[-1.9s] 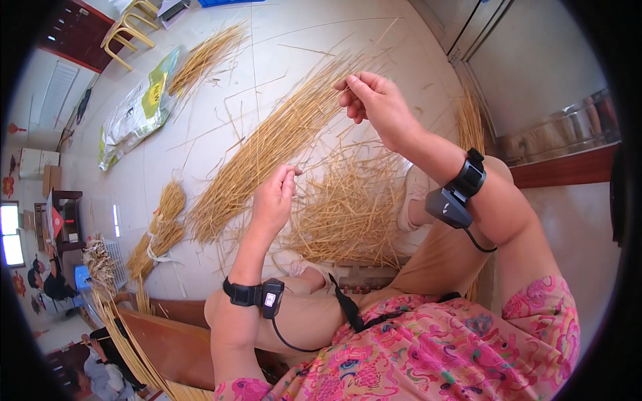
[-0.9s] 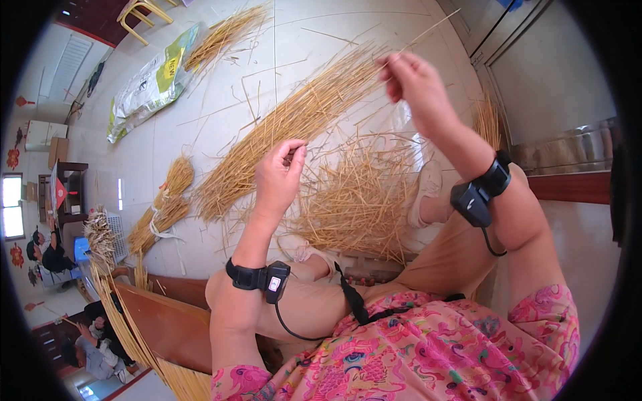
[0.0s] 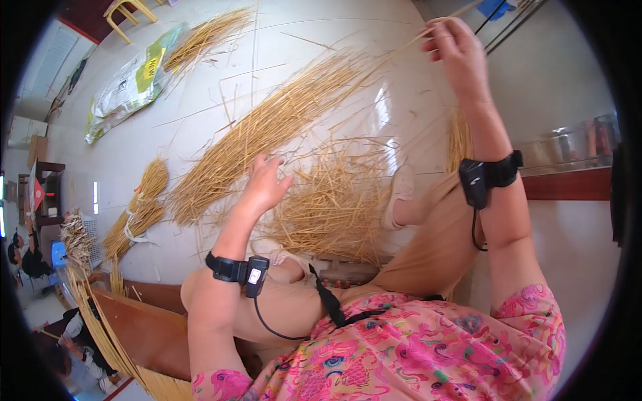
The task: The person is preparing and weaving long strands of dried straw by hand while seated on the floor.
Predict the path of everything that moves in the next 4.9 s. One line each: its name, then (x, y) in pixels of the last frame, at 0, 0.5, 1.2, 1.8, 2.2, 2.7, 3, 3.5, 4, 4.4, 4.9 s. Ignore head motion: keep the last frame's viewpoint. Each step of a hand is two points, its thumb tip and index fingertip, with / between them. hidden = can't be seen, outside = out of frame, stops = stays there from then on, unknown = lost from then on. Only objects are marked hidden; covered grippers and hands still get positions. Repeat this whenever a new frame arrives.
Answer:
single dried straw stalk: (420, 37) (501, 163) hidden hidden hidden hidden hidden hidden hidden hidden hidden
long loose bundle of straw: (263, 128) (263, 128) (263, 128) (263, 128) (234, 106) (247, 112) (252, 119) (270, 134) (274, 139) stops
left hand: (290, 179)/(279, 161) (299, 196)/(296, 177) (281, 210)/(277, 204) (244, 180)/(229, 170) (247, 158)/(223, 135) (245, 156)/(229, 142) (246, 157)/(239, 148) (275, 183)/(263, 165) (260, 172)/(256, 168) (262, 174)/(258, 169) (262, 173)/(261, 172)
right hand: (437, 24)/(427, 26) (499, 187)/(499, 190) (511, 128)/(501, 127) (333, 135)/(335, 128) (333, 121)/(334, 113) (331, 115)/(332, 106) (333, 121)/(336, 112) (338, 131)/(344, 124) (343, 127)/(348, 119) unknown

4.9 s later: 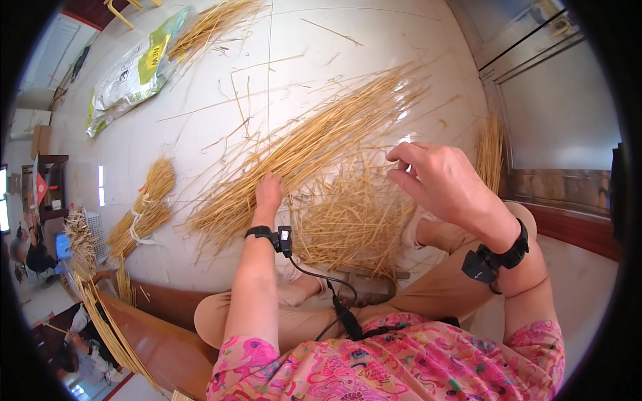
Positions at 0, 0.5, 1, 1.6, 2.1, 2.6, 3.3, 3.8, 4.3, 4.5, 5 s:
single dried straw stalk: hidden (328, 87) (432, 134) (376, 150) (395, 141) (444, 100) (431, 113) (383, 119) (416, 123) (529, 82) (520, 206)
left hand: (280, 183)/(279, 181) (287, 185)/(289, 185) (343, 226)/(339, 211) (347, 187)/(348, 182) (329, 191)/(333, 189) (329, 224)/(331, 213) (358, 219)/(365, 215) (353, 208)/(361, 207) (352, 221)/(343, 200) (347, 236)/(341, 217) (352, 245)/(349, 226)
right hand: (398, 173)/(404, 162) (377, 169)/(376, 154) (431, 105)/(414, 123) (366, 172)/(365, 178) (383, 139)/(377, 152) (462, 81)/(445, 92) (448, 82)/(434, 89) (364, 184)/(363, 191) (422, 111)/(418, 112) (519, 91)/(516, 95) (509, 245)/(510, 245)

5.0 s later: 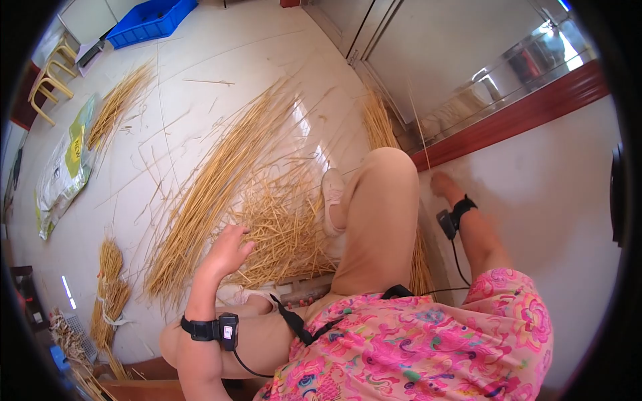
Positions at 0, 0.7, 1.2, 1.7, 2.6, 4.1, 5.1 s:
single dried straw stalk: hidden hidden hidden hidden (186, 205) (240, 98) (225, 134)
left hand: (252, 245)/(247, 231) (230, 250)/(226, 247) (208, 249)/(202, 242) (198, 237)/(198, 234) (186, 222)/(185, 223) (191, 206)/(196, 199) (211, 191)/(212, 187)
right hand: (433, 189)/(434, 188) (287, 111)/(289, 118) (225, 167)/(232, 163) (228, 160)/(230, 154) (224, 159)/(230, 155) (229, 122)/(232, 124) (214, 162)/(218, 169)

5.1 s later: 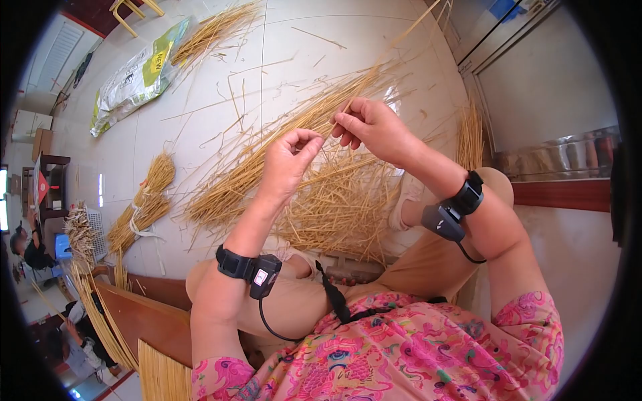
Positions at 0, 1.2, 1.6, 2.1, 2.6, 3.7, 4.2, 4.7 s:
single dried straw stalk: (356, 92) (367, 84) (380, 78) (410, 55) (390, 72) (388, 58) (383, 64) (388, 64)
left hand: (319, 142)/(320, 138) (311, 136)/(315, 135) (287, 125)/(291, 130) (310, 189)/(308, 185) (308, 146)/(310, 133) (286, 141)/(292, 136) (292, 141)/(298, 134) (298, 139)/(303, 133)
right hand: (338, 114)/(337, 122) (343, 106)/(344, 116) (363, 86)/(356, 97) (404, 54)/(395, 62) (370, 81)/(363, 90) (370, 76)/(381, 80) (371, 80)/(372, 85) (347, 136)/(346, 133)

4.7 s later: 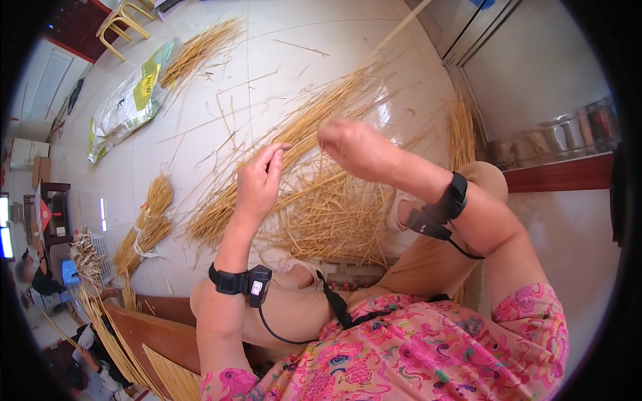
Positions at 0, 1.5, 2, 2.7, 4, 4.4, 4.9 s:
single dried straw stalk: (361, 68) (363, 68) (369, 63) (389, 54) (379, 67) (402, 50) (503, 63)
left hand: (280, 153)/(285, 147) (279, 154)/(288, 142) (286, 165)/(295, 167) (291, 172)/(304, 174) (279, 154)/(289, 163) (240, 144)/(250, 148) (302, 181)/(302, 174)
right hand: (327, 146)/(327, 142) (357, 68)/(349, 78) (367, 63)/(360, 69) (393, 47)/(384, 57) (400, 48)/(390, 57) (411, 38)/(401, 47) (508, 47)/(506, 54)

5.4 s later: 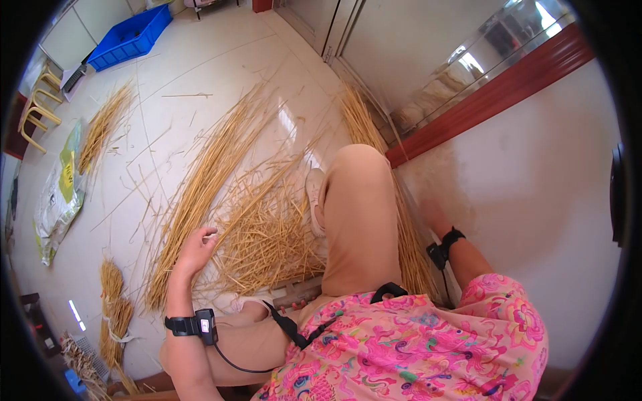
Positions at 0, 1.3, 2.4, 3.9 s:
few long straw stalks: (251, 200) (244, 219) hidden hidden
left hand: (216, 240)/(214, 232) (218, 248)/(211, 239) (180, 240)/(179, 234) (184, 226)/(182, 223)
right hand: (421, 209)/(422, 209) (191, 150)/(198, 147) (190, 145)/(195, 141) (188, 146)/(193, 143)

